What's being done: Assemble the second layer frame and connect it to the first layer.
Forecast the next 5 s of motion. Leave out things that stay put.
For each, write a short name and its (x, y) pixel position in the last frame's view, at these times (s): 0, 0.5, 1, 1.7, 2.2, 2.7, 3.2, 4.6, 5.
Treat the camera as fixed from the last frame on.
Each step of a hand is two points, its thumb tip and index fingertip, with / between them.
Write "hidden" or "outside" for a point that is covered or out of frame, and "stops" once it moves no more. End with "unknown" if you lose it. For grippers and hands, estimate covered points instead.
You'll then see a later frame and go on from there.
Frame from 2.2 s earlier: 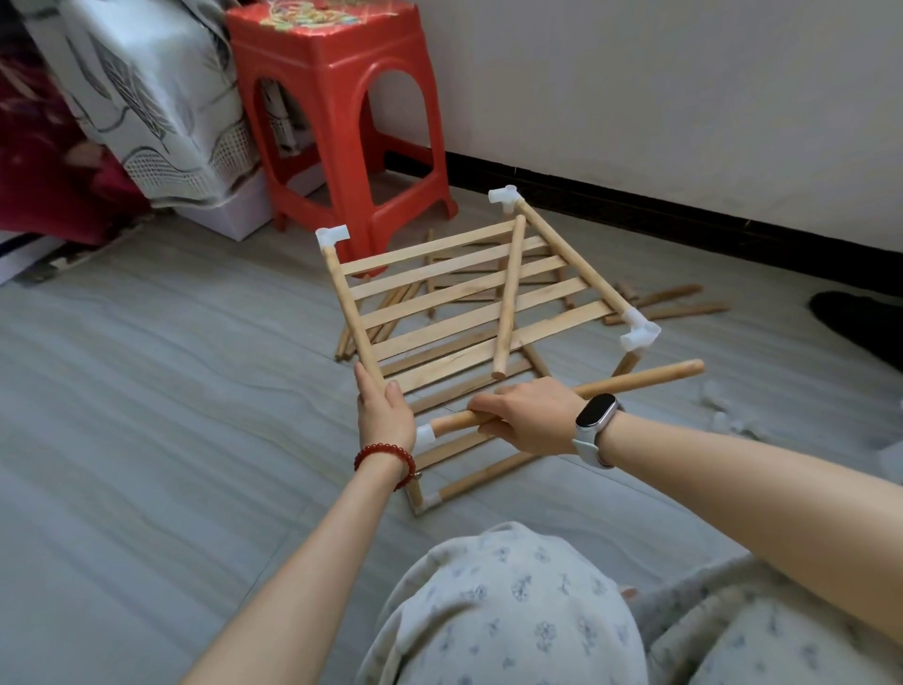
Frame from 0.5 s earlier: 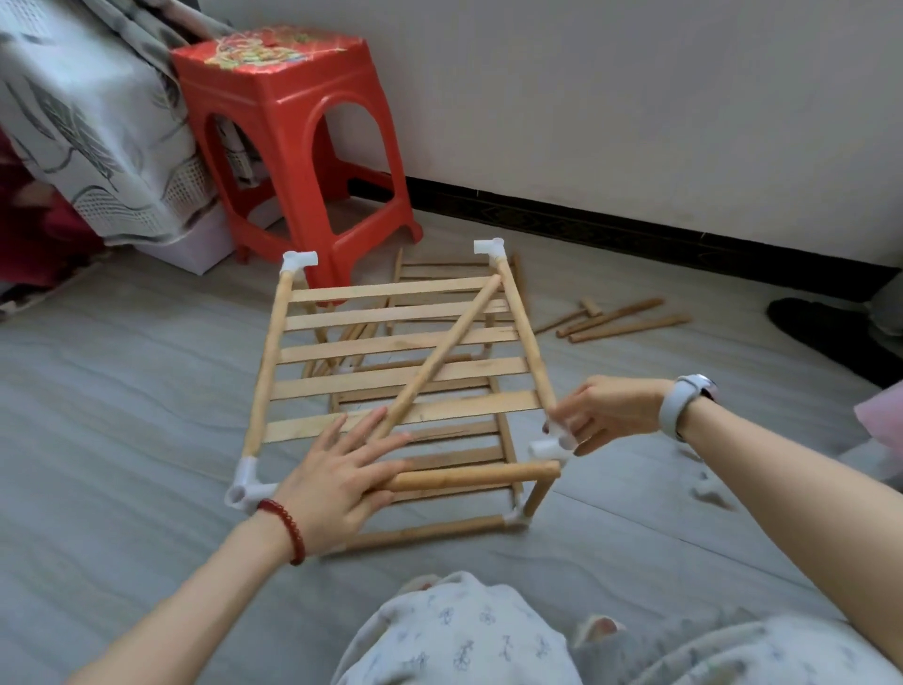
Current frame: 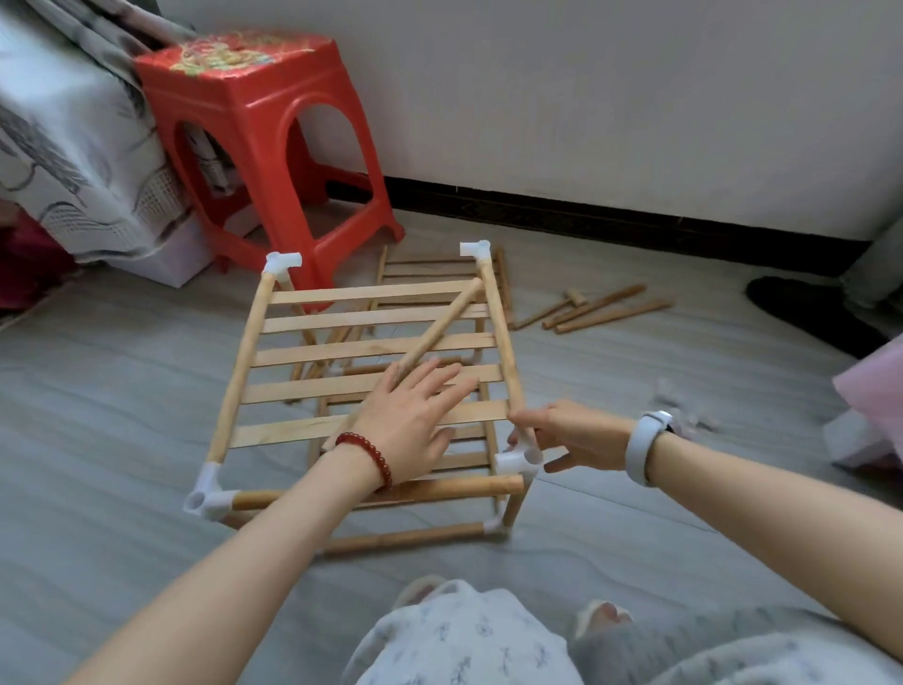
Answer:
slatted wooden rack: (370, 374) (384, 369) (391, 360) (387, 353) (388, 358) (388, 361) (389, 361) (329, 357) (303, 368)
round wooden rod: (378, 493) (378, 493) (378, 493) (401, 445) (397, 454) (394, 456) (392, 458) (214, 384) (191, 387)
white plastic corner connector: (522, 455) (557, 394) (557, 389) (556, 405) (555, 402) (552, 413) (542, 420) (262, 480) (191, 498)
white plastic corner connector: (281, 263) (298, 263) (308, 254) (308, 248) (305, 250) (305, 250) (302, 251) (348, 224) (347, 236)
left hand: (455, 426)/(478, 370) (521, 366)/(546, 350) (513, 356)/(545, 347) (512, 366)/(525, 346) (520, 421)/(523, 422) (520, 422)/(512, 434) (525, 419)/(529, 409) (279, 476)/(275, 460) (189, 498)/(203, 481)
right hand: (503, 416)/(505, 444) (545, 400)/(553, 406) (545, 389)/(556, 399) (538, 377)/(539, 403) (539, 368)/(537, 397) (561, 365)/(547, 391) (540, 380)/(524, 393) (305, 471)/(298, 458) (263, 471)/(252, 475)

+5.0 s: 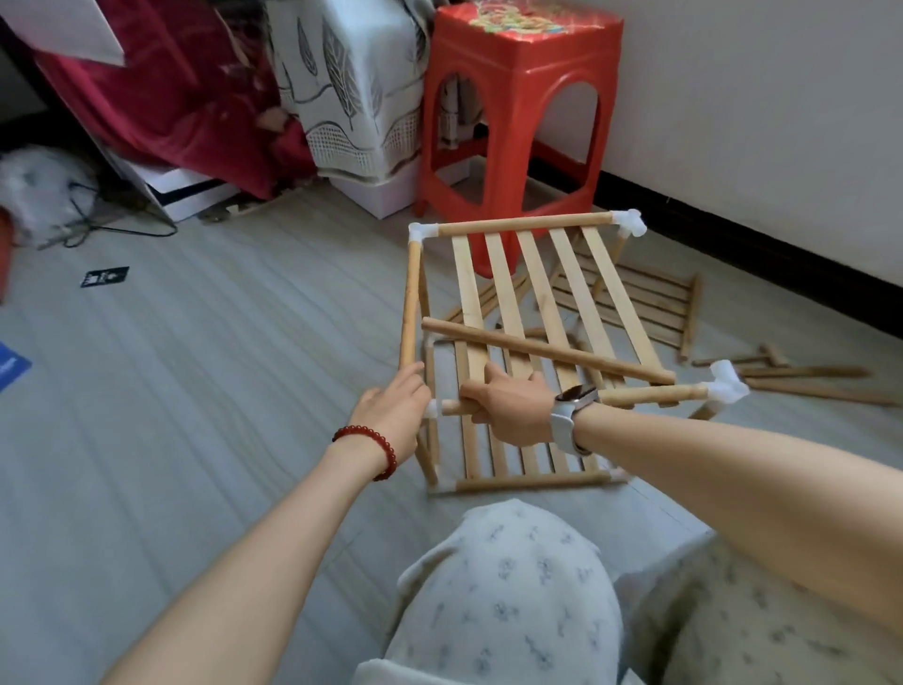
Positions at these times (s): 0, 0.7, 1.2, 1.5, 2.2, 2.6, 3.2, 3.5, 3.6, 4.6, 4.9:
slatted wooden rack: (543, 332) (556, 325) (559, 324) (554, 317) (551, 308) (550, 321) (509, 323) (502, 320) (493, 318) (469, 296) (464, 292)
round wooden rod: (411, 311) (422, 310) (423, 312) (423, 308) (426, 303) (427, 303) (401, 277) (398, 269) (400, 256) (433, 203) (426, 203)
round wooden rod: (545, 350) (545, 350) (545, 350) (545, 350) (545, 350) (565, 338) (684, 352) (720, 368) (711, 377) (530, 337) (545, 368)
white plastic corner connector: (430, 408) (451, 408) (441, 409) (436, 411) (447, 408) (451, 407) (363, 363) (354, 349) (347, 327) (344, 218) (339, 217)
white plastic corner connector: (629, 222) (637, 219) (640, 216) (634, 215) (631, 211) (640, 208) (657, 233) (656, 239) (660, 250) (625, 330) (619, 330)
left hand: (415, 406)/(425, 396) (436, 412)/(454, 381) (428, 372)/(434, 379) (438, 350)/(442, 367) (441, 340)/(447, 359) (442, 348)/(430, 355) (583, 378)/(558, 345) (553, 388)/(543, 389) (528, 387)/(525, 383) (371, 309)/(337, 278) (373, 354)/(367, 349)
right hand: (480, 409)/(467, 408) (484, 407)/(471, 411) (507, 425)/(501, 389) (495, 411)/(508, 398) (490, 405)/(514, 401) (555, 331)/(560, 327) (674, 358)/(679, 359) (690, 345)/(688, 349) (682, 357)/(686, 360) (498, 334)/(490, 334) (477, 379)/(488, 375)

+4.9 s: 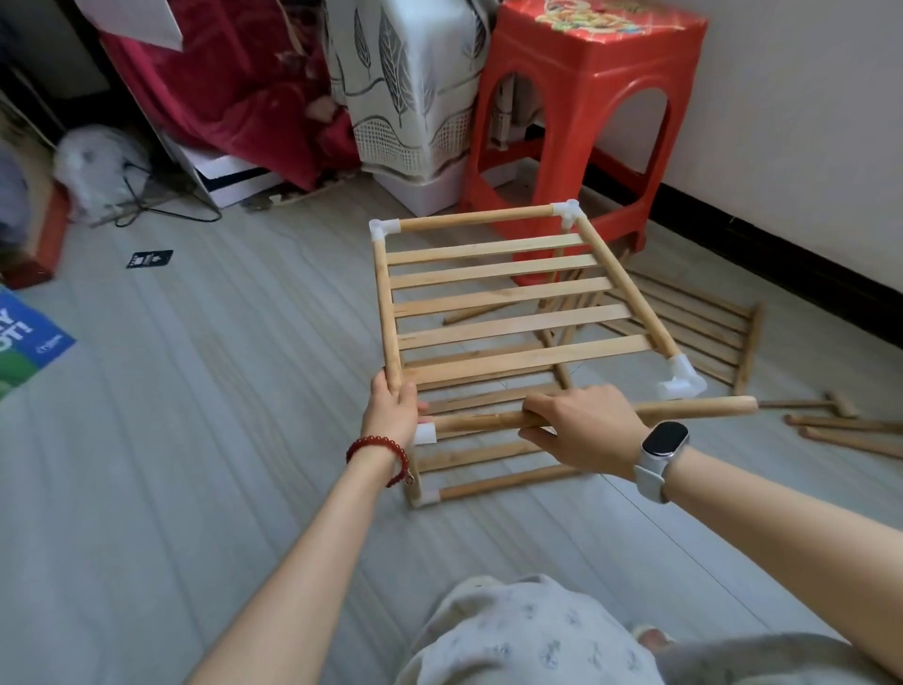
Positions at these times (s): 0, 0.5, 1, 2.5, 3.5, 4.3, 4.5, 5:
slatted wooden rack: (508, 318) (504, 317) (510, 317) (481, 316) (498, 326) (503, 327) (502, 326) (485, 324)
round wooden rod: (476, 217) (475, 219) (477, 217) (489, 210) (500, 216) (513, 219) (511, 218) (505, 215)
round wooden rod: (593, 414) (591, 424) (563, 424) (533, 448) (522, 425) (510, 426) (510, 425) (520, 435)
white plastic corner connector: (382, 229) (381, 230) (386, 228) (409, 219) (418, 224) (430, 222) (425, 220) (421, 217)
white plastic corner connector: (681, 379) (682, 382) (682, 383) (661, 422) (678, 399) (671, 413) (661, 414) (660, 420)
left hand: (406, 377)/(399, 369) (400, 377)/(396, 366) (402, 377)/(390, 360) (601, 333)/(639, 321) (640, 409)/(641, 408) (635, 423)/(615, 431) (634, 421)/(607, 429) (636, 381)/(665, 362)
right hand: (517, 419)/(528, 414) (520, 429)/(529, 421) (495, 433)/(518, 438) (646, 410)/(662, 419) (667, 363)/(662, 394) (686, 383)/(650, 411) (657, 383)/(641, 409) (668, 385)/(650, 412)

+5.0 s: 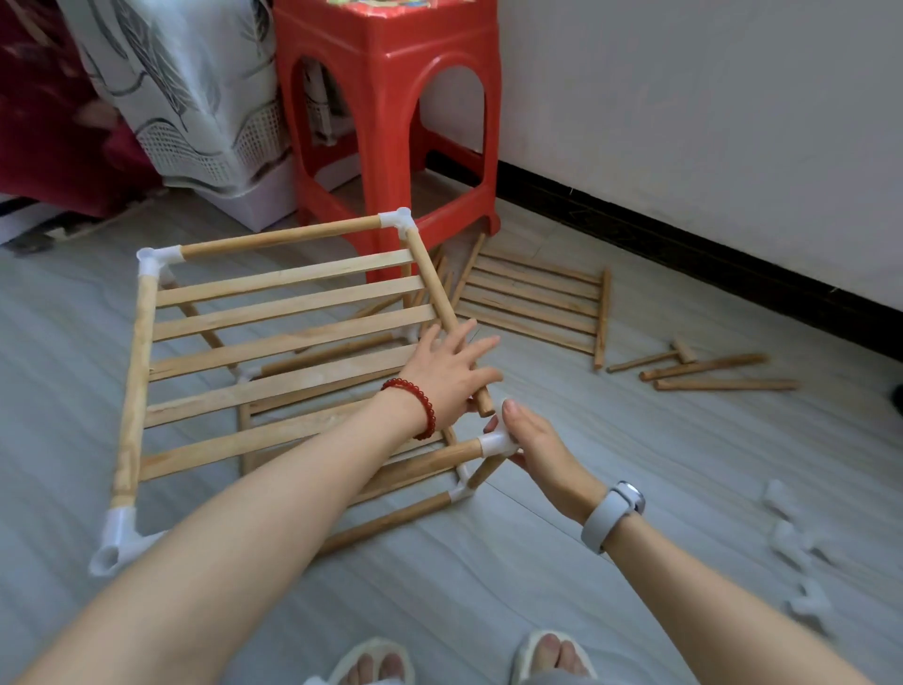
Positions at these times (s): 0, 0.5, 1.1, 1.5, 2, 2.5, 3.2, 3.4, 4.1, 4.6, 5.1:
slatted wooden rack: (289, 370) (286, 363) (300, 363) (339, 405) (356, 410) (339, 399) (325, 407) (323, 406) (330, 414) (331, 436) (339, 417)
round wooden rod: (281, 236) (286, 232) (142, 250) (92, 429) (189, 567) (192, 569) (169, 576) (170, 580) (146, 589) (129, 609) (112, 564)
round wooden rod: (353, 493) (342, 483) (408, 452) (527, 489) (551, 501) (534, 497) (530, 514) (532, 516) (538, 533) (539, 551) (547, 502)
white plastic corner connector: (155, 258) (165, 253) (227, 120) (53, 313) (140, 521) (139, 538) (94, 534) (92, 534) (76, 548) (60, 561) (37, 481)
white plastic corner connector: (499, 438) (487, 441) (507, 286) (540, 350) (578, 443) (562, 449) (551, 462) (552, 463) (553, 480) (547, 481) (552, 395)
left hand: (476, 393)/(503, 366) (478, 381)/(496, 364) (458, 260)/(473, 247) (501, 357)/(485, 347) (543, 454)/(520, 449) (526, 454)/(514, 452) (533, 464)/(494, 463) (527, 466)/(504, 470) (561, 453)/(523, 493) (542, 501)/(505, 503) (503, 399)/(490, 400)
right hand: (502, 397)/(488, 431) (488, 394)/(490, 432) (479, 255)/(508, 286) (525, 306)/(536, 347) (562, 348)/(551, 387) (559, 370)/(559, 388) (547, 358)/(537, 400) (545, 369)/(527, 406) (560, 404)/(549, 448) (548, 413)/(541, 464) (579, 387)/(536, 396)

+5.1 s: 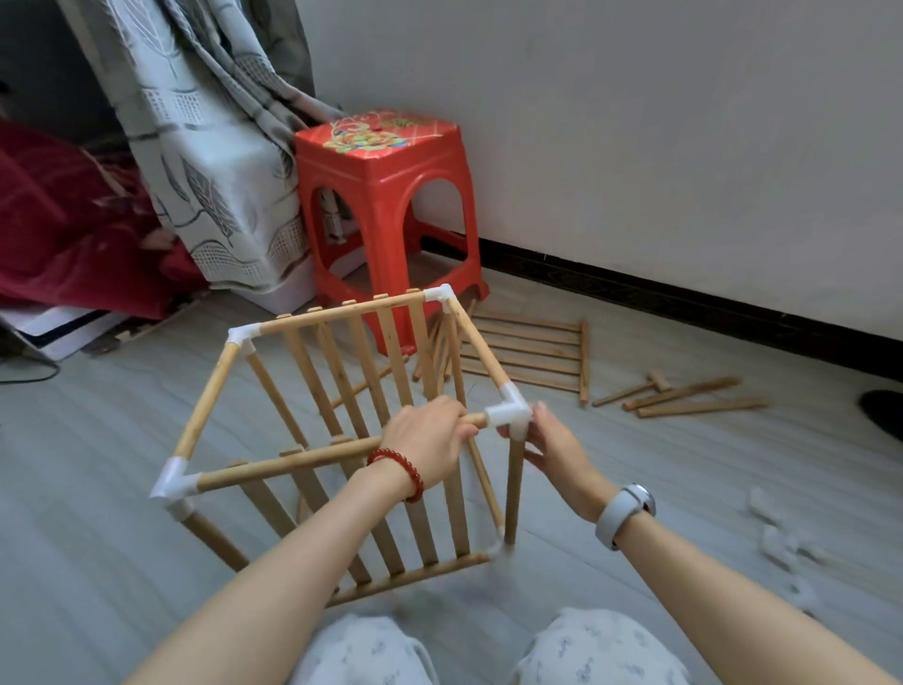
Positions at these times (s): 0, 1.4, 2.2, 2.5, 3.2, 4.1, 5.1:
slatted wooden rack: (360, 438) (493, 422) (505, 414) (500, 418) (503, 412) (521, 416) (535, 415)
left hand: (475, 414)/(468, 419) (447, 351)/(441, 316) (380, 410)/(378, 403) (388, 452)/(367, 434) (386, 450)/(372, 466) (407, 439)/(412, 456) (405, 440)/(401, 452)
right hand: (529, 401)/(500, 411) (458, 331)/(440, 317) (435, 467)/(420, 443) (443, 490)/(425, 484) (424, 487)/(420, 483) (426, 524)/(461, 497) (430, 507)/(460, 510)

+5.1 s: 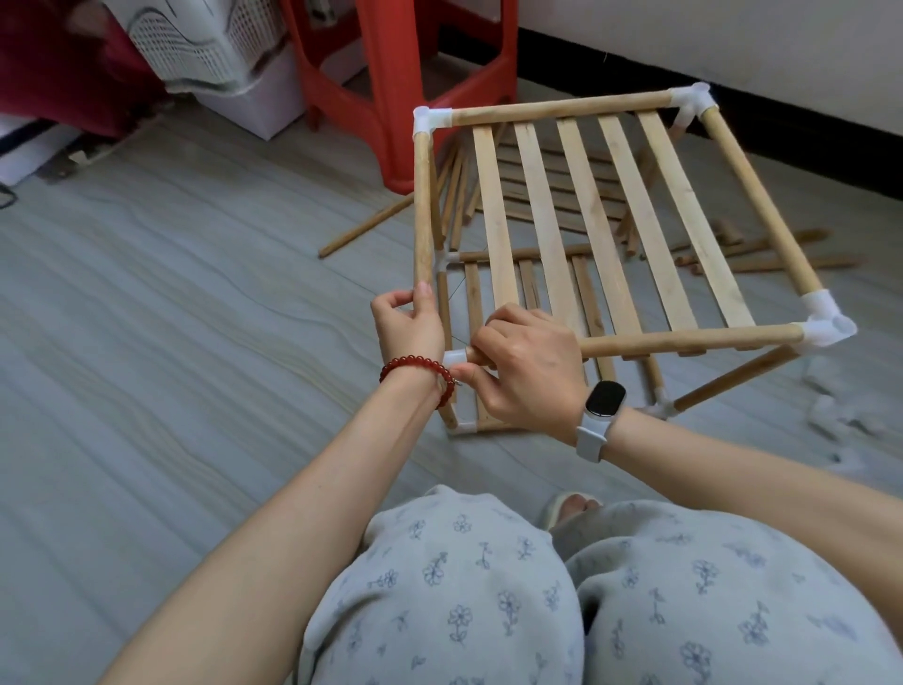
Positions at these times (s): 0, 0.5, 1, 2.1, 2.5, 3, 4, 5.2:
slatted wooden rack: (600, 247) (606, 249) (603, 246) (672, 203) (621, 251) (627, 266) (624, 242) (672, 249)
left hand: (416, 279)/(412, 294) (417, 275)/(418, 291) (467, 378)/(446, 355) (685, 147)/(677, 201) (645, 322)/(673, 266) (832, 398)/(793, 380) (825, 413)/(780, 412) outside/(859, 350)
right hand: (449, 360)/(485, 365) (452, 358)/(488, 361) (486, 373)/(491, 354) (734, 205)/(727, 270) (759, 280)/(769, 335) outside outside/(859, 358) (876, 392)/(877, 425)

